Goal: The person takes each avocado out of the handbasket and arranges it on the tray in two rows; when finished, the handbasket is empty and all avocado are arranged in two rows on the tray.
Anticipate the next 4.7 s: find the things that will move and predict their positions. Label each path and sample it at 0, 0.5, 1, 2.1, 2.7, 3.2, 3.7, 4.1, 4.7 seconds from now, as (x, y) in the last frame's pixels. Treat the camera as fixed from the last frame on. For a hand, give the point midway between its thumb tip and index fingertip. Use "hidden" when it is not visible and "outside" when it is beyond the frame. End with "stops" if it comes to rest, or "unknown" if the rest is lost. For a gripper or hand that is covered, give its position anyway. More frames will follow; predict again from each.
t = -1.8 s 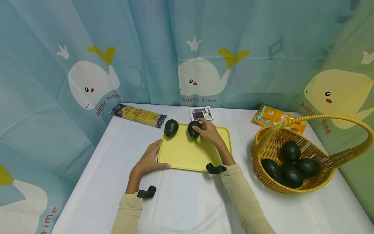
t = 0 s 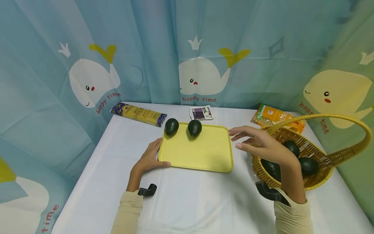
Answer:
dark green avocado: (290, 150) (290, 150) (290, 150) (282, 148) (275, 147) (275, 148) (275, 149) (277, 149) (282, 147)
right hand: (241, 139) (283, 146) (302, 138) (290, 142) (288, 142) (281, 145) (278, 147) (280, 146) (284, 144)

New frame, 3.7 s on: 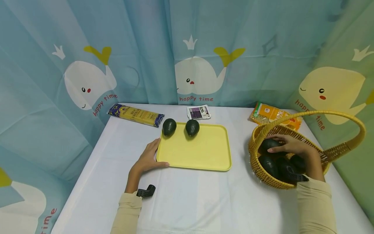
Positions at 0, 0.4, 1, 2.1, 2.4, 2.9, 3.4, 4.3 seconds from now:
dark green avocado: (272, 147) (274, 147) (279, 145) (282, 156) (279, 161) (264, 164) (241, 164) (222, 140)
right hand: (275, 144) (277, 143) (281, 142) (285, 150) (282, 152) (266, 155) (245, 159) (226, 134)

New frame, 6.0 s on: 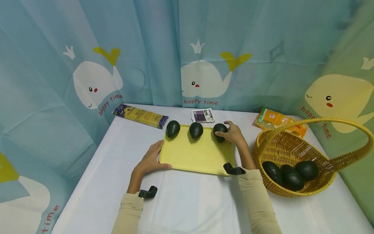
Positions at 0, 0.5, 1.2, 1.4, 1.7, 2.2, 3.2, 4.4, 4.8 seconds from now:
right hand: (228, 127) (223, 126) (228, 125) (228, 125) (228, 125) (229, 125) (230, 126) (262, 156) (284, 156)

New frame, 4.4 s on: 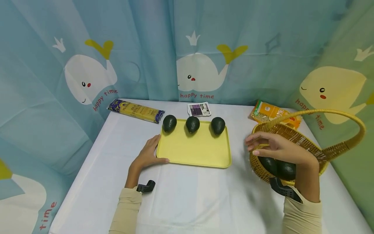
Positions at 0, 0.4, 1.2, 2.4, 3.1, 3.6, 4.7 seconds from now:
dark green avocado: (268, 164) (268, 164) (268, 164) (267, 162) (268, 161) (267, 158) (267, 151)
right hand: (258, 148) (279, 149) (274, 147) (269, 155) (269, 156) (268, 150) (272, 144)

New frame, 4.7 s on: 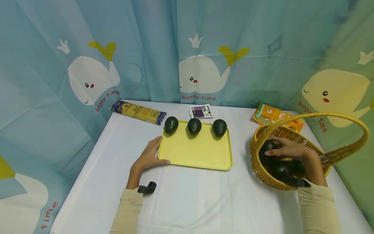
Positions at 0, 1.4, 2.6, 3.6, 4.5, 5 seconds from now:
dark green avocado: (269, 154) (277, 149) (272, 163) (232, 153) (197, 150) (185, 150)
right hand: (274, 146) (284, 140) (277, 155) (238, 147) (202, 146) (192, 145)

